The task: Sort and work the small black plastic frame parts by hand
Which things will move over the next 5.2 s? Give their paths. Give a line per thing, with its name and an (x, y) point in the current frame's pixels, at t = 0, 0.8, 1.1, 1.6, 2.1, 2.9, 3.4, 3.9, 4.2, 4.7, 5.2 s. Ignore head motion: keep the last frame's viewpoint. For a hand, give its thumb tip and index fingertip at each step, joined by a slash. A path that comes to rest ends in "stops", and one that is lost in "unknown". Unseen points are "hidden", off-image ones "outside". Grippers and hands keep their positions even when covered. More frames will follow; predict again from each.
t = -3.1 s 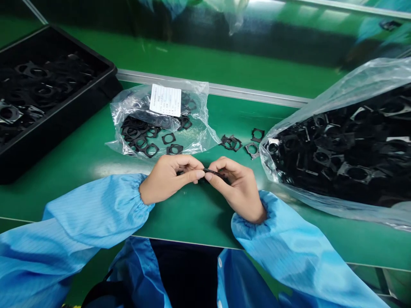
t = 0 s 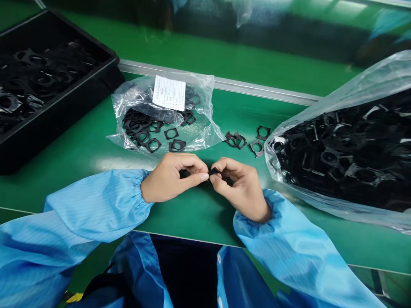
black plastic frame assembly: (211, 173) (212, 170) (212, 166) (208, 169) (209, 168) (205, 173) (206, 169) (204, 171) (206, 169) (206, 168) (202, 167)
left hand: (208, 174)/(205, 178) (208, 172)/(204, 175) (207, 171)/(201, 174) (211, 162)/(205, 171) (207, 159)/(204, 169) (206, 170)/(204, 171) (213, 172)/(205, 171) (209, 171)/(204, 171) (211, 173)/(205, 171) (209, 170)/(203, 170) (206, 171)/(205, 173)
right hand: (205, 174)/(215, 179) (208, 169)/(215, 172) (210, 169)/(214, 167) (211, 166)/(213, 171) (214, 166)/(216, 173) (205, 170)/(213, 179) (210, 169)/(215, 180) (206, 167)/(212, 178) (204, 172)/(212, 179) (211, 163)/(215, 171) (205, 170)/(211, 174)

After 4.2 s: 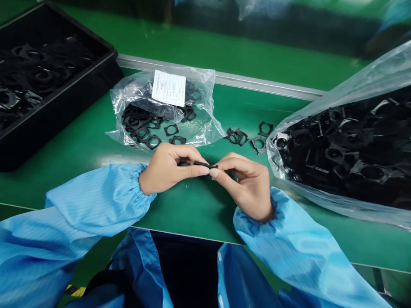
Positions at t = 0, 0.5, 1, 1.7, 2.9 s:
black plastic frame assembly: (206, 166) (206, 165) (202, 165) (203, 174) (208, 172)
left hand: (211, 170)/(205, 169) (209, 167)/(203, 168) (206, 169)/(205, 170) (204, 171)/(201, 178) (211, 174)/(206, 177)
right hand: (203, 169)/(212, 176) (211, 159)/(215, 168) (205, 166)/(211, 171) (206, 172)/(214, 179) (207, 172)/(218, 179)

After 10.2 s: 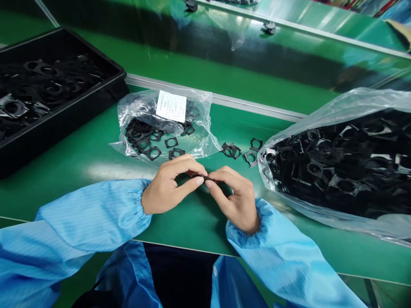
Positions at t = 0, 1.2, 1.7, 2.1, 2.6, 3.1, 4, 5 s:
black plastic frame assembly: (204, 177) (207, 173) (205, 174) (206, 174) (206, 176) (206, 180) (207, 177) (143, 121)
left hand: (203, 177)/(205, 177) (204, 179)/(201, 171) (203, 173)/(207, 170) (205, 178)/(204, 172) (201, 173)/(202, 172) (204, 177)/(200, 178) (204, 177)/(210, 175) (135, 113)/(134, 113)
right hand: (206, 179)/(203, 182) (212, 171)/(210, 171) (211, 174)/(208, 176) (213, 174)/(208, 176) (210, 176)/(207, 175) (211, 177)/(213, 168) (212, 175)/(208, 178) (227, 191)/(229, 195)

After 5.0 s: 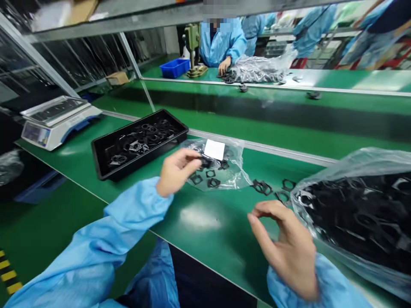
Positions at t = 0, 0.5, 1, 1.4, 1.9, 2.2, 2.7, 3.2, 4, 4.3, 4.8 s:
black plastic frame with round hole: (260, 187) (260, 187) (260, 187) (260, 194) (261, 193) (259, 196) (251, 197) (246, 200) (243, 203) stops
black plastic ring insert: (213, 182) (213, 182) (213, 182) (213, 182) (213, 182) (213, 182) (216, 183) (241, 197) (244, 200) stops
left hand: (202, 157)/(198, 156) (125, 149)/(121, 150) (191, 172)/(194, 169) (252, 197)/(257, 196) (262, 201)/(268, 193) (212, 173)/(212, 176) (217, 180)/(214, 181) (242, 193)/(241, 194) (243, 196)/(239, 195) (245, 195)/(239, 193) (243, 198)/(241, 197)

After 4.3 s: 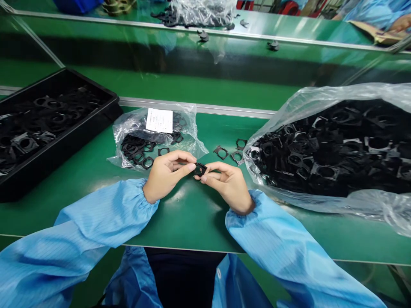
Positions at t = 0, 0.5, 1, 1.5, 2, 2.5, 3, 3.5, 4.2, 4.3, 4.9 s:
left hand: (198, 164)/(194, 163) (197, 167)/(195, 166) (196, 166)/(194, 168) (195, 166)/(192, 168) (196, 166)/(195, 168) (195, 166)/(198, 162) (197, 164)/(193, 161) (196, 171)/(199, 172) (195, 171)/(198, 172) (195, 169)/(196, 168) (196, 168)/(196, 167)
right hand: (199, 177)/(205, 172) (199, 172)/(205, 171) (200, 173)/(206, 171) (198, 176)/(201, 174) (198, 171)/(198, 172) (202, 169)/(203, 169) (199, 172)/(203, 165) (207, 169)/(202, 167) (209, 168)/(205, 171) (205, 169)/(207, 175) (195, 174)/(208, 179)

